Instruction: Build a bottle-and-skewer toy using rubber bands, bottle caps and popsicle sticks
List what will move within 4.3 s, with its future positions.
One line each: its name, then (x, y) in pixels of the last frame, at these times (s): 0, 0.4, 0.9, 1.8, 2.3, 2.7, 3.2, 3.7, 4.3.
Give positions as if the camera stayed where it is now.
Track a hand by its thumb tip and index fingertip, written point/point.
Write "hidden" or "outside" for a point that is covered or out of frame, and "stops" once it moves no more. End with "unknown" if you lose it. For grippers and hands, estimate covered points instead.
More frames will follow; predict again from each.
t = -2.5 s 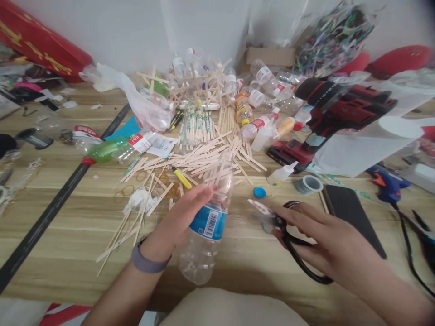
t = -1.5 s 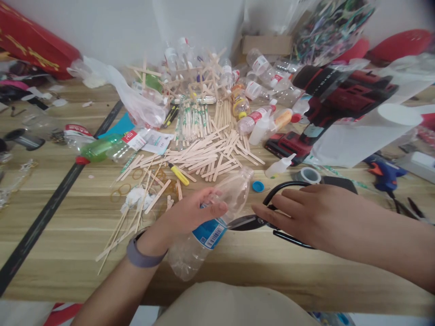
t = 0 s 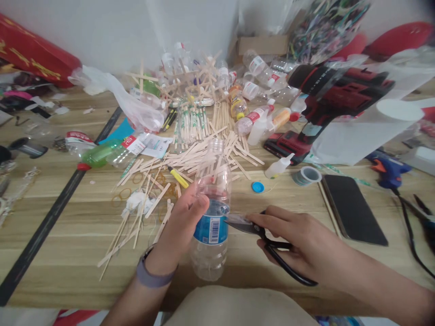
black-handled scissors: (266, 238) (264, 233) (263, 236) (258, 245) (259, 241) (255, 244) (255, 246) (256, 247) (267, 244)
left hand: (207, 194)/(216, 180) (206, 193)/(208, 177) (209, 195)/(210, 179) (208, 198)/(209, 180) (208, 198)/(207, 179) (206, 202)/(199, 182) stops
right hand: (265, 235)/(241, 220) (265, 229)/(244, 217) (269, 233)/(245, 219) (258, 238)/(240, 223) (256, 237)/(240, 221) (256, 238)/(239, 226) (255, 241)/(236, 225) (247, 244)/(238, 233) (246, 233)/(241, 225)

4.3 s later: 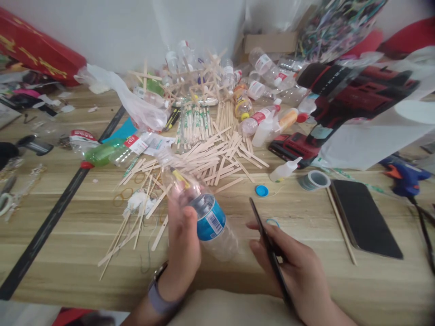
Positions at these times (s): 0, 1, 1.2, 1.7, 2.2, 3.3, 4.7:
clear plastic bottle with blue label: hidden (201, 199) (203, 199) (208, 206) (205, 204) (203, 209) (206, 221)
black-handled scissors: (271, 254) (261, 250) (261, 249) (270, 251) (258, 257) (258, 246) (258, 248)
right hand: (249, 240)/(243, 232) (244, 244)/(241, 242) (246, 246)/(242, 245) (253, 247)/(257, 258) (245, 248)/(238, 254) (245, 243)/(247, 232) (249, 248)/(251, 239)

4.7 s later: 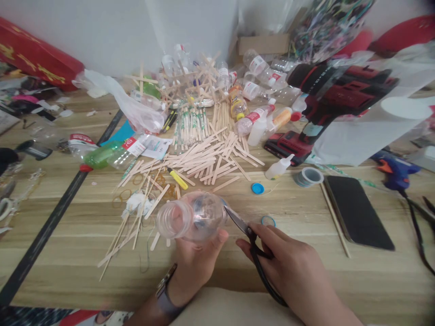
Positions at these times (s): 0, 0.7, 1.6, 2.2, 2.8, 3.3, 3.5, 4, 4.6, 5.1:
clear plastic bottle with blue label: (201, 217) (199, 211) (202, 224) (205, 212) (210, 214) (218, 222) (221, 220) (222, 226) stops
black-handled scissors: (254, 243) (256, 238) (253, 244) (256, 243) (255, 240) (258, 238) (257, 234) (262, 236) (259, 237) (257, 236)
left hand: (225, 228)/(191, 199) (210, 221)/(189, 195) (226, 230)/(196, 199) (205, 220)/(187, 193) (206, 218)/(193, 193) (207, 206)/(203, 189) (208, 200)/(210, 190) (208, 198)/(207, 191) (211, 203)/(205, 191) (212, 206)/(204, 192)
right hand: (244, 243)/(247, 235) (242, 242)/(249, 226) (238, 250)/(248, 240) (240, 248)/(248, 231) (241, 242)/(252, 232) (257, 232)/(254, 230) (266, 232)/(254, 224) (259, 230)/(256, 229) (254, 234)/(253, 236) (263, 238)/(254, 228)

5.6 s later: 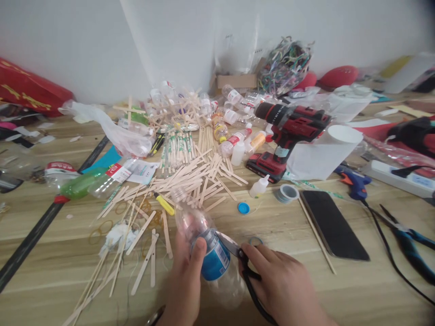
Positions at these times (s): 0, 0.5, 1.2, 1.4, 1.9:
clear plastic bottle with blue label: (209, 251) (212, 259) (213, 258) (214, 258) (205, 259)
black-handled scissors: (244, 262) (251, 258) (247, 256) (246, 255) (247, 247)
left hand: (197, 233)/(192, 216) (194, 225)/(201, 218) (199, 228)/(202, 216) (197, 226)/(202, 217) (210, 259)/(195, 221)
right hand: (252, 263)/(241, 253) (250, 252)/(244, 247) (258, 254)/(244, 246) (259, 252)/(245, 246) (238, 248)/(241, 239)

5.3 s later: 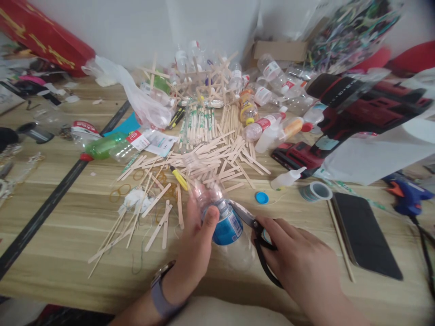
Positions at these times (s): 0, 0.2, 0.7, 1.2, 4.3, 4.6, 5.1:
clear plastic bottle with blue label: hidden (223, 224) (223, 231) (224, 235) (219, 256) (221, 255) (223, 255)
black-handled scissors: (258, 232) (259, 232) (263, 228) (272, 232) (290, 227) (290, 224) (293, 221)
right hand: (263, 230)/(256, 223) (266, 229)/(258, 223) (269, 223)/(262, 215) (277, 227)/(268, 218) (310, 220)/(282, 214) (323, 215)/(283, 208) (333, 216)/(283, 206)

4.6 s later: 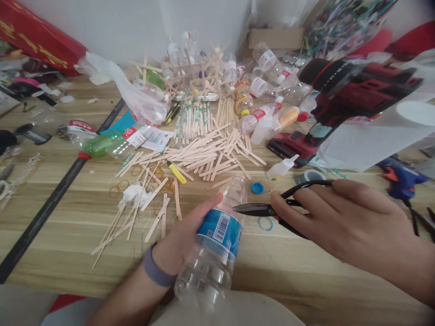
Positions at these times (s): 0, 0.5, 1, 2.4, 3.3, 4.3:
clear plastic bottle with blue label: (216, 241) (218, 241) (225, 235) (209, 253) (211, 262) (209, 247)
black-handled scissors: (280, 208) (282, 206) (281, 202) (285, 216) stops
left hand: (222, 193)/(232, 218) (221, 192)/(235, 221) (219, 193)/(233, 211) (228, 204)/(241, 230) (229, 217)/(248, 253) (232, 203)/(239, 233)
right hand: (310, 198)/(275, 194) (317, 197)/(274, 192) (311, 198)/(276, 193) (313, 205)/(278, 204) (308, 202)/(277, 208) (327, 211)/(284, 211)

